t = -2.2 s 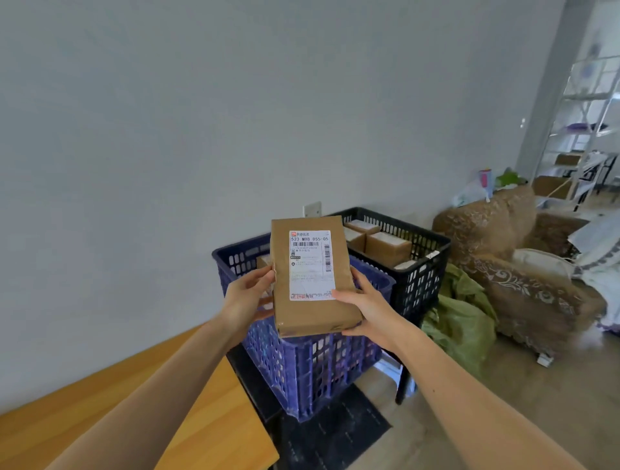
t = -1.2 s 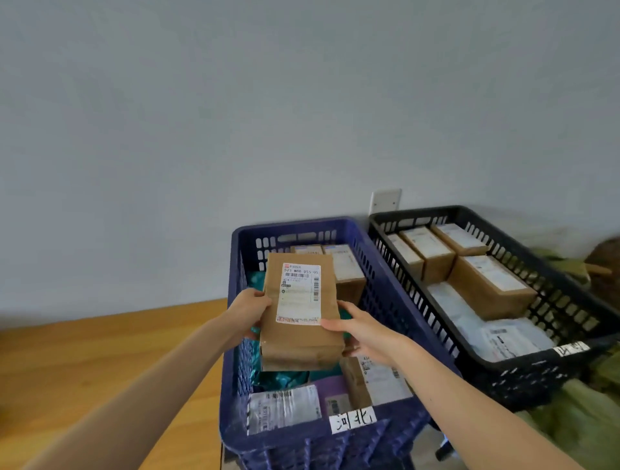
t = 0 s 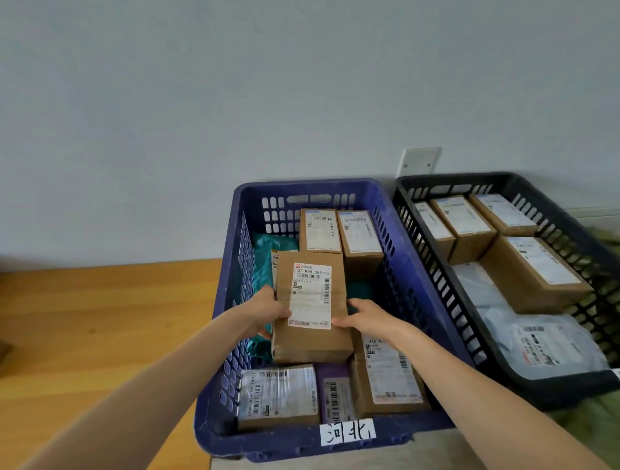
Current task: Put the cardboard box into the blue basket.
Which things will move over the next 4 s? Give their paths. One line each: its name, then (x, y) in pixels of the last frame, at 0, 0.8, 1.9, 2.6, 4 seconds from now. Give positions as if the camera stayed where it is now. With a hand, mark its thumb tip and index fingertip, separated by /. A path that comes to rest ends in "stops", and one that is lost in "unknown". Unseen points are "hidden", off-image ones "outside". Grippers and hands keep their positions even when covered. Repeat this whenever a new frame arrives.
small cardboard box with white label: (388, 373) (388, 373) (388, 373) (376, 366) (374, 373)
left hand: (288, 314)/(285, 299) (297, 345)/(299, 282) (339, 362)/(350, 306) (367, 320)/(372, 330) (377, 361)/(373, 331)
right hand: (330, 320)/(335, 304) (322, 341)/(323, 283) (349, 358)/(357, 297) (397, 409)/(388, 333) (399, 387)/(400, 375)

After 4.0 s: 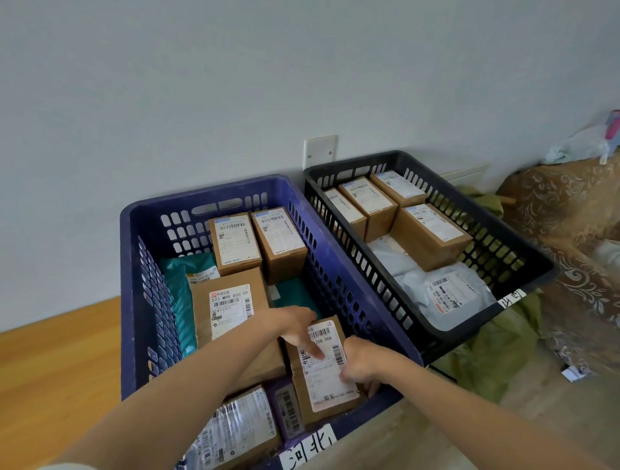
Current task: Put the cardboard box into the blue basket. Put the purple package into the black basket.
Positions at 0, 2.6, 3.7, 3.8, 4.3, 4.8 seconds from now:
small cardboard box with white label: (324, 368) (295, 296) (299, 308) (299, 308) (299, 308) hidden
left hand: (323, 355)/(313, 326) (290, 337)/(288, 289) (251, 302)/(245, 265) (216, 298)/(210, 258) outside outside
right hand: (348, 374)/(346, 361) (300, 320)/(292, 274) (246, 270)/(234, 233) (217, 264)/(203, 228) outside outside

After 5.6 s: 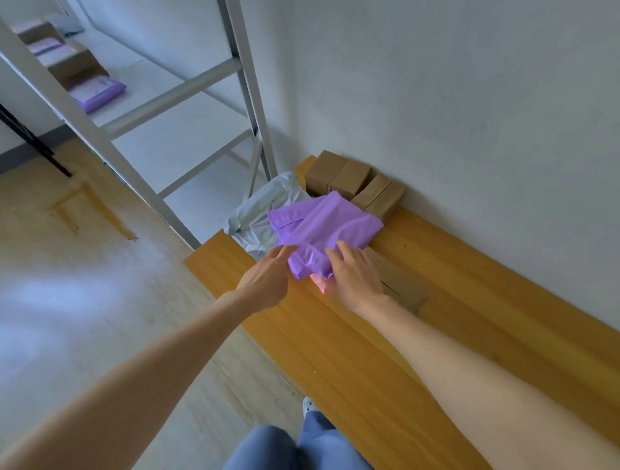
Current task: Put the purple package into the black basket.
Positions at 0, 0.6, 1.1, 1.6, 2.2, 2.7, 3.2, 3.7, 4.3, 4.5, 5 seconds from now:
purple mailer package: (335, 229) (331, 231) (316, 211) (351, 172) (340, 167) (349, 140) (367, 158) (474, 275) outside hidden hidden
left hand: (277, 275)/(295, 241) (278, 245)/(300, 223) (287, 202)/(307, 170) (311, 180)/(322, 125) (313, 138)/(320, 129) (315, 105)/(319, 98) (332, 119)/(338, 117) (434, 240)/(454, 222) unknown
right hand: (322, 273)/(330, 246) (317, 262)/(319, 246) (323, 230)/(323, 207) (360, 176)/(359, 160) (364, 150)/(375, 129) (335, 156)/(366, 124) (352, 177)/(384, 151) (465, 324)/(511, 298) unknown

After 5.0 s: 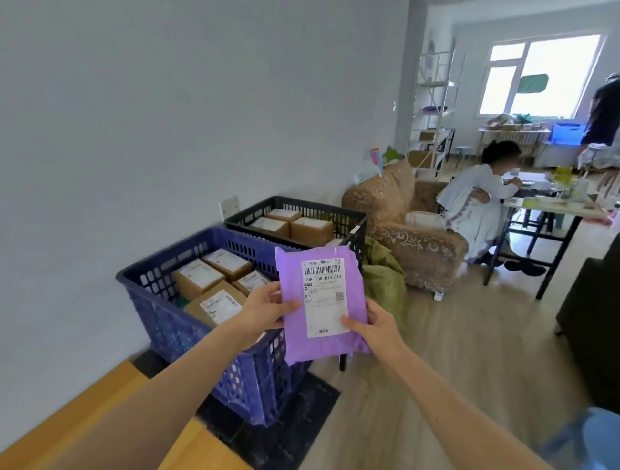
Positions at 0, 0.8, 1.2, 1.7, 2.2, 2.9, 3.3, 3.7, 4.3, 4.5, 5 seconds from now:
purple mailer package: (323, 302) (344, 215) (356, 201) (346, 196) (326, 212) (334, 241) (334, 247) (335, 244) (334, 248) (335, 244) (326, 245)
left hand: (300, 302)/(300, 288) (335, 217)/(328, 214) (351, 200)/(342, 198) (341, 188)/(330, 187) (317, 206)/(311, 206) (325, 247)/(323, 248) (327, 251)/(326, 252) (327, 249)/(316, 236) (329, 254)/(328, 246) (326, 248)/(325, 242) (319, 234)/(308, 227)
right hand: (341, 318)/(347, 301) (361, 232)/(369, 225) (373, 217)/(377, 212) (363, 212)/(362, 206) (345, 210)/(337, 202) (337, 226)/(337, 227) (338, 233)/(336, 236) (344, 237)/(325, 234) (348, 241)/(327, 243) (347, 238)/(326, 237) (322, 234)/(305, 231)

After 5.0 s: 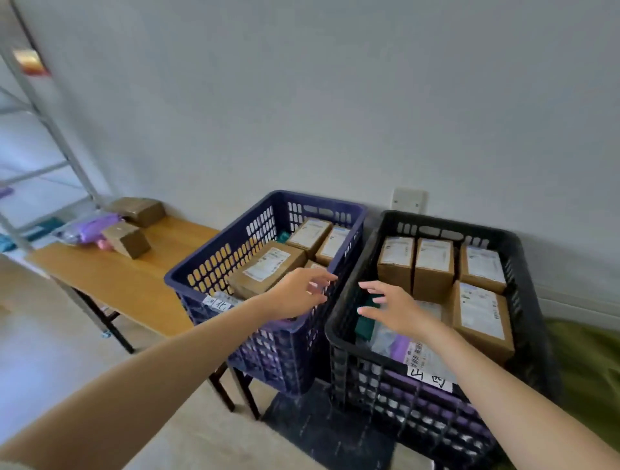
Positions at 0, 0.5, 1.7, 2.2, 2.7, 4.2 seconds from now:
purple mailer package: (97, 227) (97, 227) (97, 227) (97, 227) (92, 228) (103, 210)
left hand: (324, 295)/(337, 276) (153, 271)/(161, 251) (27, 249)/(38, 239) (43, 241)/(54, 234) (59, 227)/(72, 222) (77, 193)/(85, 195)
right hand: (357, 307)/(357, 282) (203, 260)/(206, 247) (83, 235)/(85, 231) (81, 231)/(80, 227) (82, 229)/(88, 225) (89, 204)/(92, 205)

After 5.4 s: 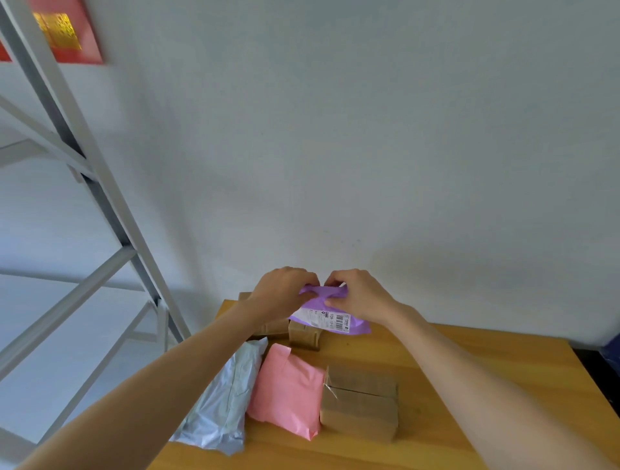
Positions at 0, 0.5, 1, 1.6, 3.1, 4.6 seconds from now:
purple mailer package: (327, 312) (309, 272) (295, 271) (402, 324) hidden outside
left hand: (314, 284)/(318, 281) (278, 258)/(278, 257) (259, 259)/(258, 246) (362, 307)/(364, 287) outside outside
right hand: (326, 300)/(325, 291) (329, 278)/(367, 251) (316, 284)/(337, 252) (424, 353)/(461, 316) unknown

